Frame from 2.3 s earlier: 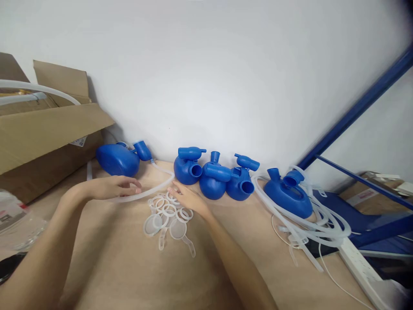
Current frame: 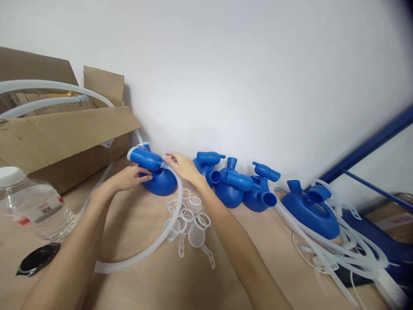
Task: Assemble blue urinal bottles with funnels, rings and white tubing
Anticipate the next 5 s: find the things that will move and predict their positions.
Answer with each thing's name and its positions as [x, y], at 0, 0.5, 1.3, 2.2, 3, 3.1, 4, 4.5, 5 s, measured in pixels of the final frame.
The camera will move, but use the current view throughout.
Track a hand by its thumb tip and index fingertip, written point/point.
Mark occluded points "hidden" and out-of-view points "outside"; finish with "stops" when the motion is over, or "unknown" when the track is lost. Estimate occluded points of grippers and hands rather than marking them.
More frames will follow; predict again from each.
blue urinal bottle: [160, 180] [186, 158] stops
blue funnel with clip: [146, 159] [144, 157] [140, 167] [144, 168] [168, 149] [169, 149] [179, 162] [163, 170] [160, 170]
white corrugated tube: [129, 263] [122, 265] [122, 275] [133, 270] [149, 255] [150, 253] [155, 245] [155, 262] [152, 269]
white ring with lid: [131, 154] [127, 154] [121, 154] hidden [153, 134] [154, 135] [161, 154] [139, 157] [136, 156]
right hand: [162, 159]/[164, 156] [159, 169]/[159, 164] [158, 174]/[160, 176] [173, 173]/[172, 171] [188, 164]/[191, 166] [190, 164]/[192, 166] [201, 168]/[199, 167] [186, 173]/[181, 169] [184, 173]/[188, 177]

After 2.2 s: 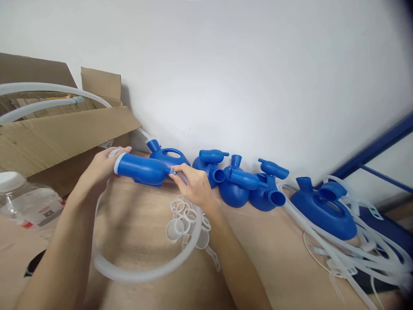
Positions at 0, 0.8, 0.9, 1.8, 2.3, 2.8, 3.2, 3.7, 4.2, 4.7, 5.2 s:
blue funnel with clip: [142, 170] [166, 149] [168, 149] [178, 162] [161, 171] [158, 171] [157, 173] [150, 170] [162, 173] stops
white corrugated tube: [132, 276] [148, 261] [150, 259] [154, 250] [154, 268] [151, 276] [146, 270] [142, 267] [153, 273] [154, 266] [155, 261]
white ring with lid: hidden [150, 134] [151, 134] [158, 154] [137, 158] [133, 157] [133, 157] [124, 155] [138, 157] stops
right hand: [172, 173]/[171, 171] [189, 164]/[192, 165] [190, 164]/[193, 165] [202, 167]/[200, 167] [186, 173]/[181, 169] [184, 173]/[188, 177] [181, 173]/[184, 175] [185, 171]/[183, 173] [172, 182]/[174, 165] [170, 179]/[184, 183] [171, 177]/[192, 182]

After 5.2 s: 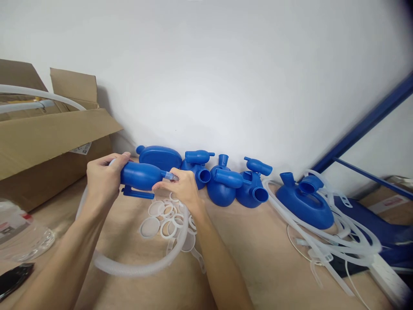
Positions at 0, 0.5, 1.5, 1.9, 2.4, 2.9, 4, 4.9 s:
blue urinal bottle: [160, 158] [160, 158] [154, 160] [150, 166] [134, 184] [134, 184] [136, 181] [138, 190]
blue funnel with clip: [141, 176] [137, 176] [124, 167] [119, 161] [132, 158] [141, 160] [143, 160] [149, 171]
white corrugated tube: [132, 270] [132, 264] [117, 240] [115, 255] [108, 270] [101, 280] [101, 275] [91, 285]
white ring with lid: [114, 163] hidden hidden hidden [117, 160] [125, 165] [146, 209] [146, 217]
left hand: [132, 155]/[131, 164] [126, 153]/[128, 162] [106, 147]/[106, 158] [102, 142]/[99, 159] [122, 151]/[118, 160] [133, 160]/[126, 169] [146, 199]/[137, 199] [129, 163]/[132, 163]
right hand: [151, 181]/[174, 185] [155, 182]/[163, 185] [160, 147]/[163, 147] [155, 154]/[157, 153] [148, 168]/[149, 171] [140, 172]/[152, 156] [141, 153]/[148, 150] [148, 167]/[152, 162]

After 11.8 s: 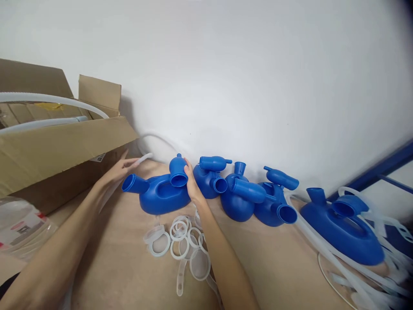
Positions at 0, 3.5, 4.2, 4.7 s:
blue urinal bottle: [163, 195] [177, 194] stops
blue funnel with clip: [178, 171] [195, 166] stops
white corrugated tube: [119, 179] outside [213, 210] outside

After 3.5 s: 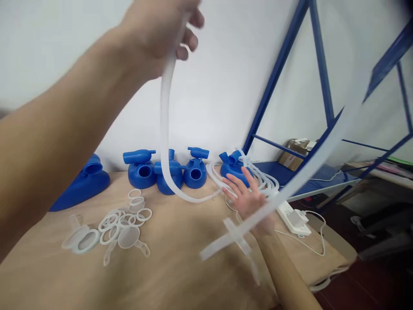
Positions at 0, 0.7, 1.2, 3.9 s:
white corrugated tube: [166, 95] [121, 187] [128, 256] [239, 192]
left hand: outside/[182, 38] [161, 145]/[159, 147] [148, 175]/[143, 177] unknown
right hand: [264, 188]/[242, 167] [321, 202]/[291, 195] [201, 205]/[202, 197] [205, 170]/[206, 165]

